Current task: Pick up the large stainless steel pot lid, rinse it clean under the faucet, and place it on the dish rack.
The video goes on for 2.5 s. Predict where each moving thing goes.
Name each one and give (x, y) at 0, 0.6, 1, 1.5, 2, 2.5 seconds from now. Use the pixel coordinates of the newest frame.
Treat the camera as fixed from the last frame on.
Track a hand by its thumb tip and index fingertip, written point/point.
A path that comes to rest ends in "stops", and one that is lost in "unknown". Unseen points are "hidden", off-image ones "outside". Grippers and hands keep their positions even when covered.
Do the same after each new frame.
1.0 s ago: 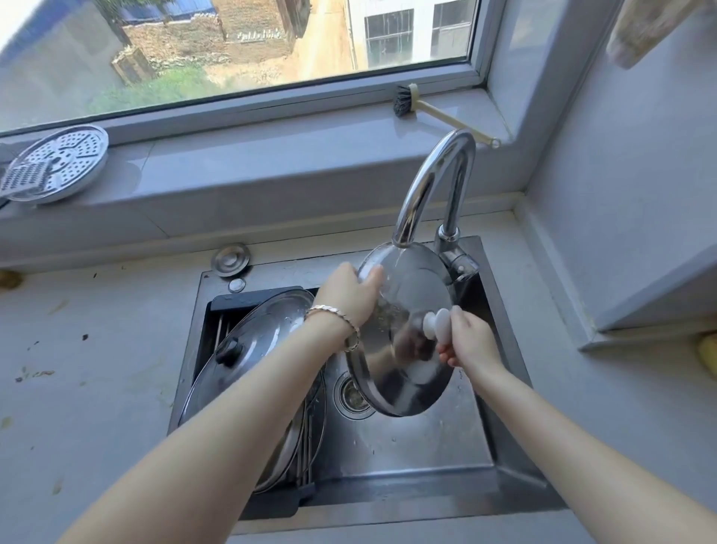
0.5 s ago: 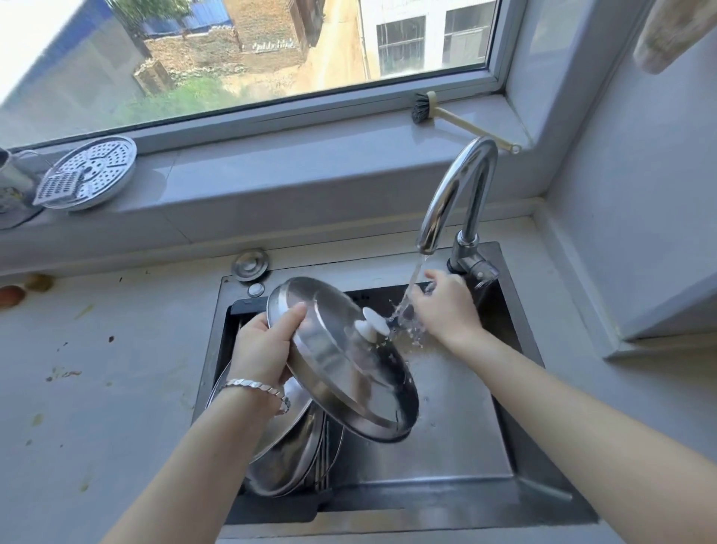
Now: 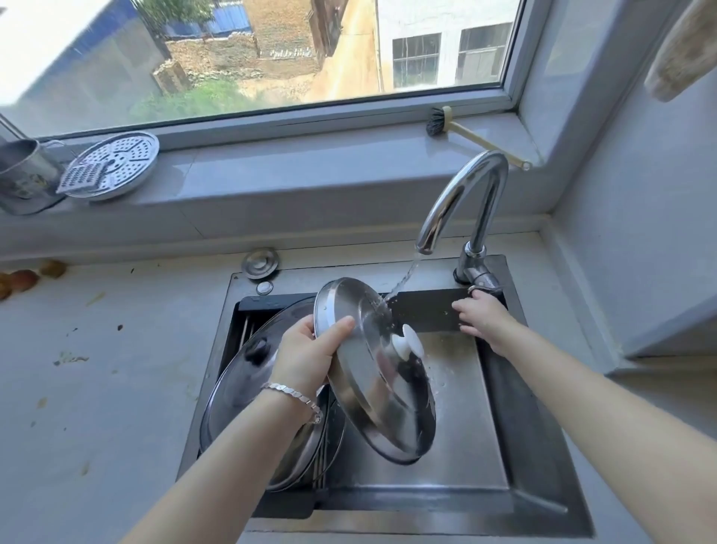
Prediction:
large stainless steel pot lid with white knob: (376, 370) (407, 418) (406, 434) (224, 416) (232, 425) (225, 423)
left hand: (353, 319)/(350, 324) (338, 348)/(340, 376) (242, 407)/(250, 412) (138, 446)/(146, 448) (167, 469)/(179, 456) (168, 450)/(177, 438)
right hand: (449, 304)/(455, 295) (426, 383)/(425, 365) (417, 401)/(414, 375) (188, 395)/(207, 358) (175, 418)/(196, 393) (185, 404)/(204, 385)

